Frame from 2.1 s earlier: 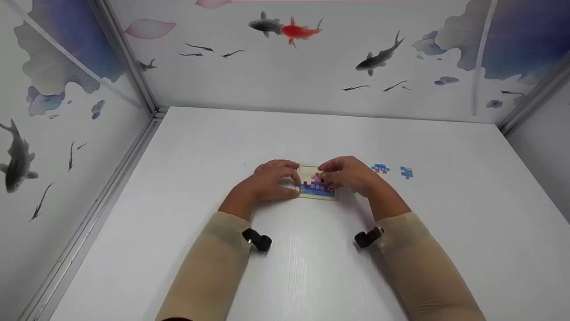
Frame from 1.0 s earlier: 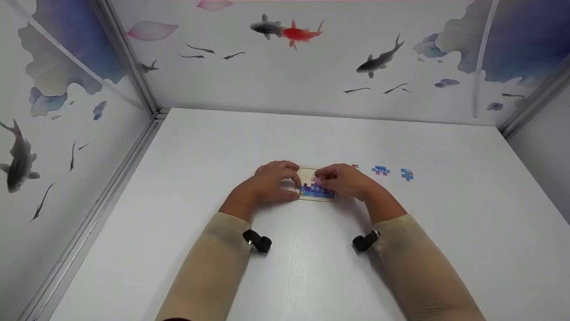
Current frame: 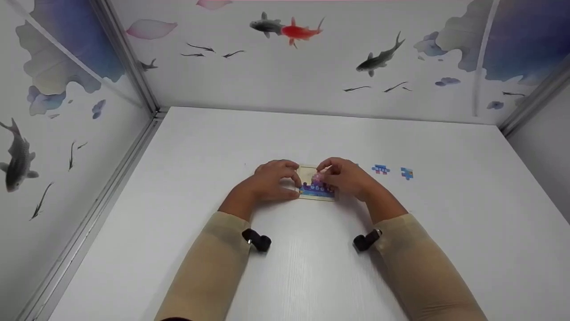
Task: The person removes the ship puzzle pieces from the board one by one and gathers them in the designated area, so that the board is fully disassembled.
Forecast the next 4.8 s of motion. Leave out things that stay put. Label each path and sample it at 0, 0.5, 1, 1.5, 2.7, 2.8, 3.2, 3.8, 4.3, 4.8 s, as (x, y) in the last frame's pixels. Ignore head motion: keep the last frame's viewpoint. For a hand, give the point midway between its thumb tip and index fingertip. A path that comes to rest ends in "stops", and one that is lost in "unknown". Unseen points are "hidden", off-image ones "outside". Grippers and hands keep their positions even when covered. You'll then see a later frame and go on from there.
pink puzzle piece: (318, 177) (319, 177) (341, 175) (381, 185) (386, 187) (386, 187) hidden hidden hidden hidden
right hand: (323, 176) (324, 173) (346, 171) (386, 179) (391, 183) (391, 182) (373, 180) (338, 171) (337, 179) (337, 183)

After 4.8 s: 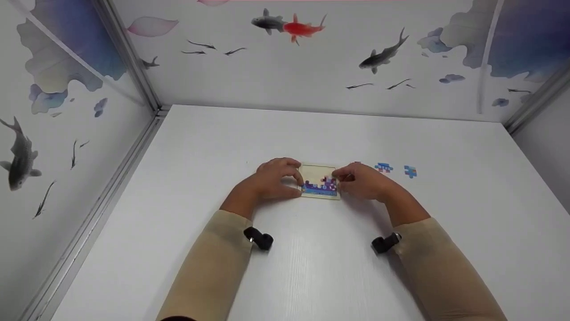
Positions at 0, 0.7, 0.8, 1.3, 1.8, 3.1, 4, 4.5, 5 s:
purple puzzle piece: (330, 180) (330, 179) (330, 179) (330, 183) (330, 182) (336, 175) (412, 183) (414, 190) (413, 190)
right hand: (339, 181) (340, 179) (340, 179) (340, 184) (339, 182) (345, 174) (418, 179) stops

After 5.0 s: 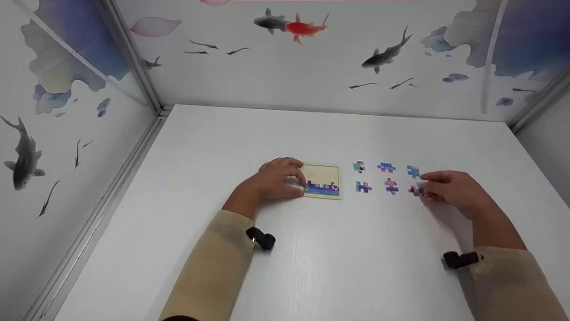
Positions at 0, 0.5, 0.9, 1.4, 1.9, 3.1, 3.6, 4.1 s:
right hand: (422, 183) (381, 180) (348, 176) (321, 171) (317, 179) (317, 187) (320, 182) (324, 181)

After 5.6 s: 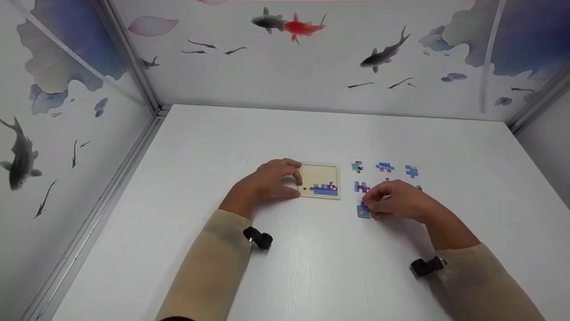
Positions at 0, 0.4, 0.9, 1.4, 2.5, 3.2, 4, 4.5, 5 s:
blue edge puzzle piece with two tabs: (320, 189) (320, 189) (320, 189) (320, 189) (319, 189) (320, 189) (345, 190) (385, 204) (390, 208)
right hand: (368, 205) (361, 198) (334, 185) (328, 183) (331, 187) (331, 187) (356, 188) (395, 201) (398, 205)

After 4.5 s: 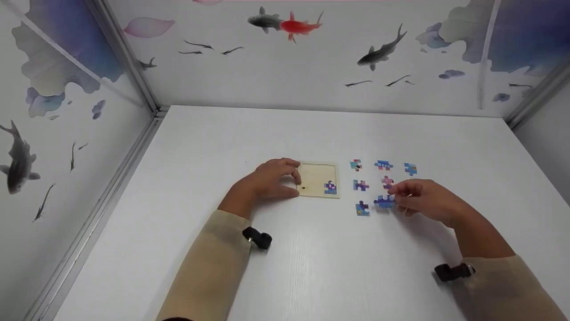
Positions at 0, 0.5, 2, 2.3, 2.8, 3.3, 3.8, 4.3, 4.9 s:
corner puzzle piece with lifebuoy: (330, 187) (330, 187) (330, 187) (330, 187) (330, 188) (330, 187) (331, 187) (335, 180) (382, 186)
right hand: (393, 199) (396, 203) (340, 181) (339, 184) (336, 189) (337, 186) (339, 185) (343, 175) (388, 181)

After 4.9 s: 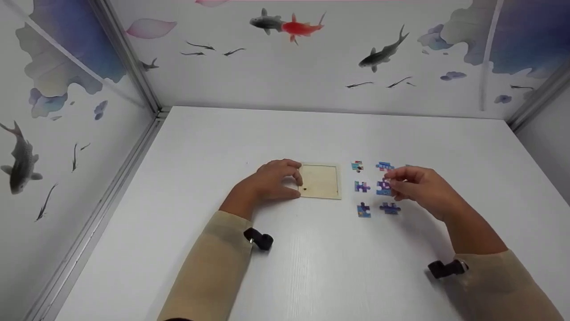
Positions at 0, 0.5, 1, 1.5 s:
corner puzzle piece with lifebuoy: (384, 187) (418, 205) (422, 211) (420, 210)
right hand: (390, 182) (421, 199) (427, 204) (426, 203)

